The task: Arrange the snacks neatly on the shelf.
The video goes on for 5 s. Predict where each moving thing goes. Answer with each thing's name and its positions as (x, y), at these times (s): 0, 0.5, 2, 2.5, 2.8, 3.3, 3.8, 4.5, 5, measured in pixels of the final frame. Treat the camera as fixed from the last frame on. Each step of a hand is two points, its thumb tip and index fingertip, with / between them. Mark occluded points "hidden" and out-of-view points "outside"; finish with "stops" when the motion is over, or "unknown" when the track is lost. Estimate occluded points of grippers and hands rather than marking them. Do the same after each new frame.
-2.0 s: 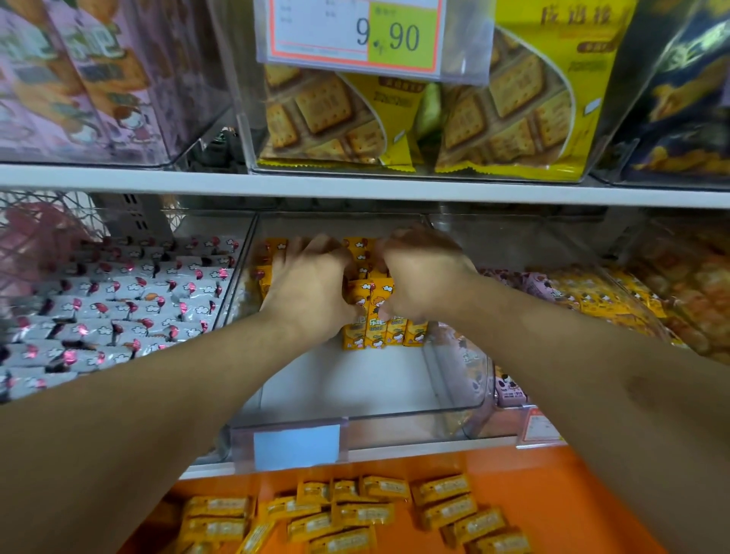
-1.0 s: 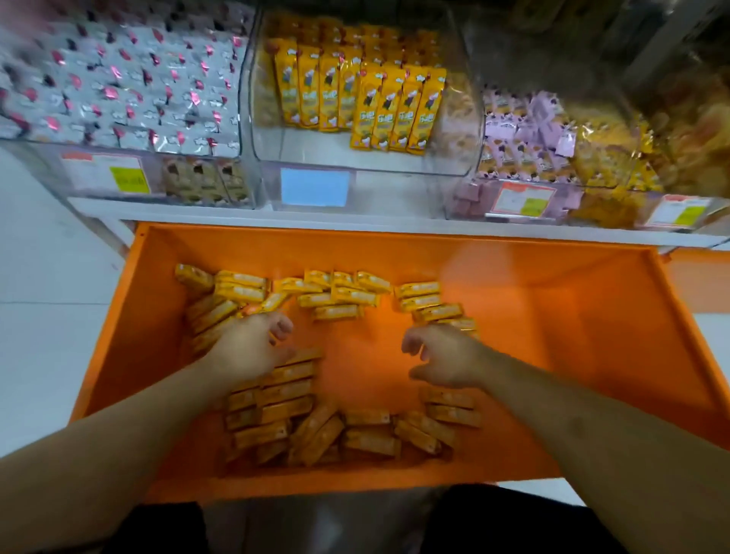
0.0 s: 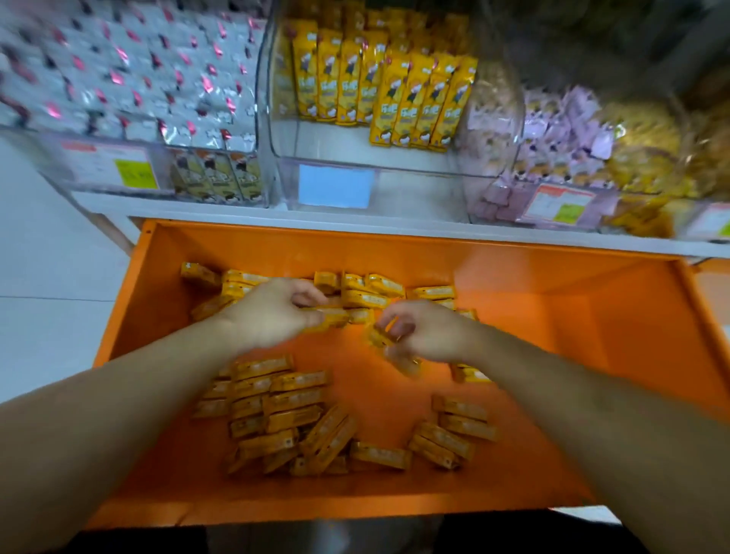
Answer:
yellow snack packet: (325, 319) (376, 317) (312, 219) (346, 216) (356, 296) (342, 275) (328, 70) (350, 83) (348, 86)
yellow snack packet: (394, 350) (389, 268) (362, 199) (378, 158) (385, 309) (387, 280) (399, 54) (373, 85) (369, 90)
left hand: (323, 315)/(326, 305) (367, 250)/(358, 270) (343, 200)/(342, 178) (351, 192)/(352, 189) (379, 284)/(373, 222) (376, 264)/(377, 225) (345, 63)/(332, 9) (353, 56)/(342, 28) (349, 75)/(337, 38)
right hand: (389, 353)/(377, 330) (383, 300)/(388, 259) (379, 257)/(372, 195) (412, 193)/(418, 138) (410, 273)/(385, 220) (387, 232)/(396, 223) (416, 56)/(425, 26) (370, 66)/(372, 43) (373, 77)/(379, 47)

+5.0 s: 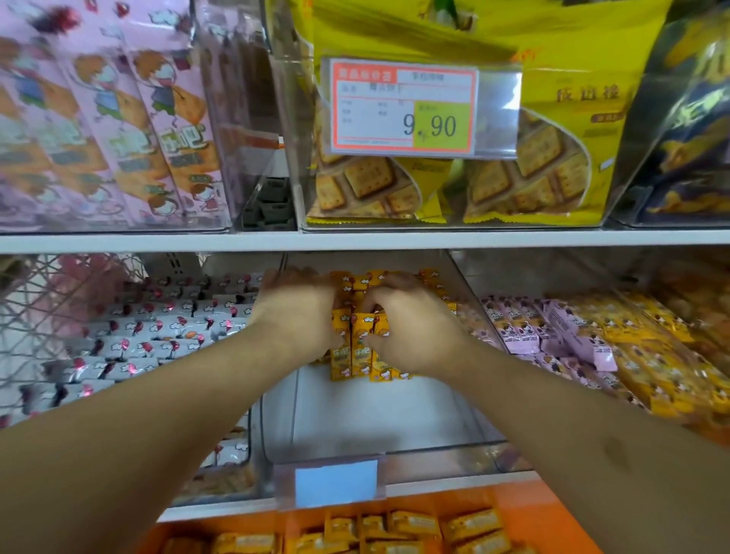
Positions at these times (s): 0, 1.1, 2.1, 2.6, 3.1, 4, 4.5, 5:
yellow snack packet: hidden hidden outside outside outside outside outside (306, 489)
yellow snack packet: hidden outside outside outside outside outside outside (366, 522)
left hand: (341, 338)/(328, 310) outside outside outside outside outside/(262, 550) outside (335, 521)/(336, 402)
right hand: (363, 336)/(365, 310) outside outside outside outside outside outside/(416, 540) (344, 479)/(351, 433)

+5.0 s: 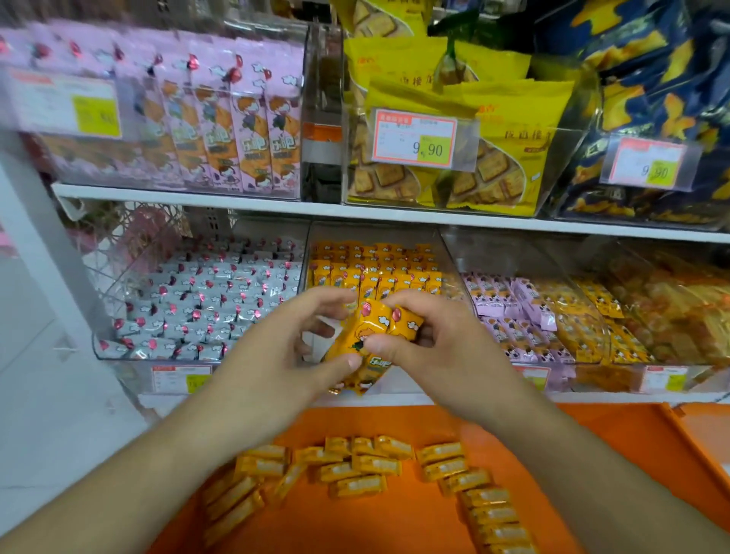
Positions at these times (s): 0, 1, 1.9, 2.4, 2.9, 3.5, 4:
yellow snack packet: (346, 343) (321, 279) (320, 290) stops
yellow snack packet: (381, 343) (343, 278) (338, 291) stops
left hand: (360, 361)/(364, 299) (328, 274)/(326, 245) (323, 279)/(327, 255) (321, 267)/(313, 245) (318, 267)/(316, 235) (321, 268)/(324, 235) (317, 268)/(317, 235)
right hand: (366, 340)/(370, 321) (343, 271)/(344, 240) (328, 293)/(326, 259) (329, 295)/(336, 253) (337, 301)/(338, 268) (398, 313)/(388, 257) (391, 311)/(391, 261)

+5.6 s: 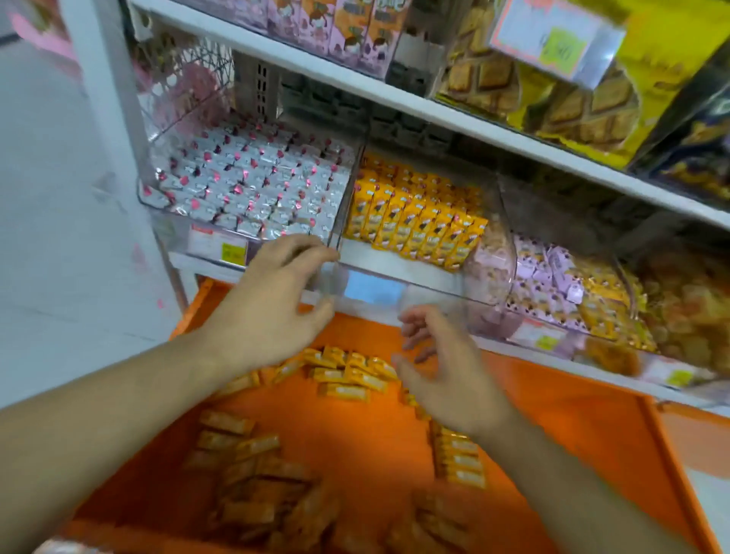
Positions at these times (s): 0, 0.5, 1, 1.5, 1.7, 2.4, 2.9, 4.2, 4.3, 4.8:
yellow snack packet: (258, 445) (258, 445) (266, 436) (339, 364) (356, 351) (388, 323) (391, 321) (446, 251) stops
yellow snack packet: hidden (313, 503) (316, 516) (386, 384) (426, 364) (427, 304) (403, 296) (462, 257) stops
right hand: (393, 357)/(398, 324) (327, 504)/(324, 472) (330, 521)/(326, 502) (401, 380)/(406, 392) (446, 347)/(430, 350) (476, 282)/(451, 299) (431, 317)/(435, 283) (491, 243)/(478, 225) (490, 245)/(477, 228) (479, 245)/(489, 214)

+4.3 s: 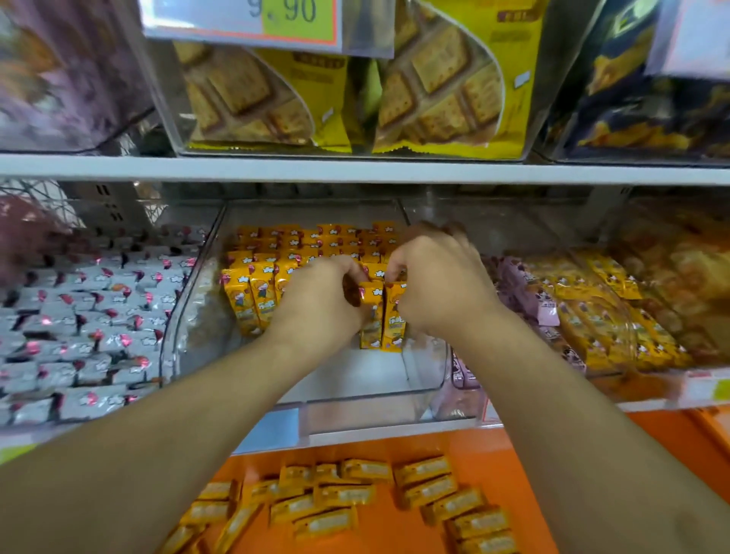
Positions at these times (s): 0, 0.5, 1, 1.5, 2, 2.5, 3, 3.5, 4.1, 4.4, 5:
yellow snack packet: outside outside outside outside outside outside outside outside (256, 521) (213, 497) (229, 501)
yellow snack packet: outside outside outside outside outside outside outside outside (332, 530) (342, 430) (269, 506)
left hand: (367, 308)/(367, 282) (385, 315)/(375, 265) (350, 480)/(348, 440) outside outside outside outside/(269, 549) (222, 548)/(262, 531) outside/(264, 538) outside/(214, 494) (189, 513)/(220, 465)
right hand: (413, 295)/(389, 279) (393, 305)/(395, 258) (409, 407)/(407, 385) outside outside outside (349, 539)/(316, 509) (309, 519)/(288, 499) (341, 510)/(321, 448) (376, 468)/(378, 441) outside/(272, 546)

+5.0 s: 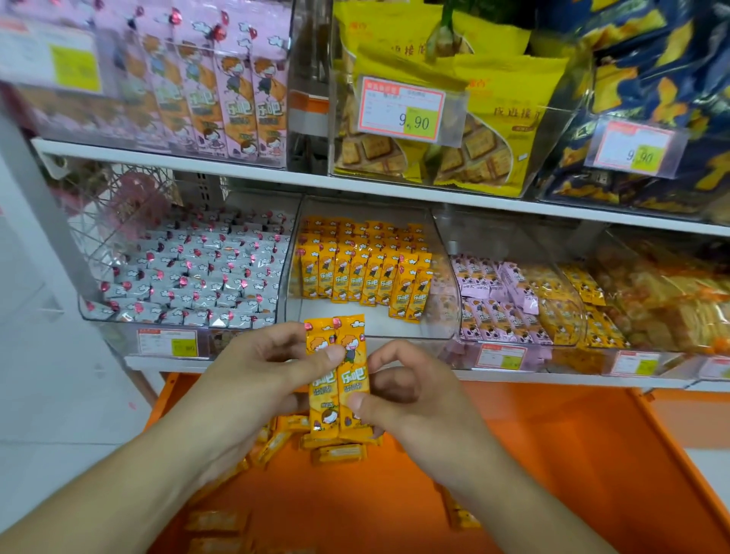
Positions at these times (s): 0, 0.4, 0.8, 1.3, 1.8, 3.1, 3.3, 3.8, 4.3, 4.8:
yellow snack packet: (323, 380) (359, 299) (371, 280) (369, 289) stops
yellow snack packet: (354, 378) (381, 302) (387, 283) (386, 292) stops
yellow snack packet: outside outside outside outside outside outside outside (319, 508) (341, 422) (375, 418)
yellow snack packet: hidden hidden hidden hidden hidden hidden outside (408, 547) (393, 431) (393, 431)
left hand: (336, 355)/(339, 345) (390, 287)/(379, 259) (391, 276)/(386, 259) (385, 283)/(387, 257) (384, 284)/(380, 255) outside/(294, 536) outside/(289, 553) (322, 529)/(321, 500) (326, 423)/(353, 403) (377, 416)/(372, 411)
right hand: (350, 399)/(367, 383) (429, 308)/(427, 280) (446, 320)/(450, 272) (444, 315)/(453, 268) (446, 317)/(453, 270) outside outside (408, 534)/(394, 509) (407, 389)/(422, 399) (387, 345)/(393, 368)

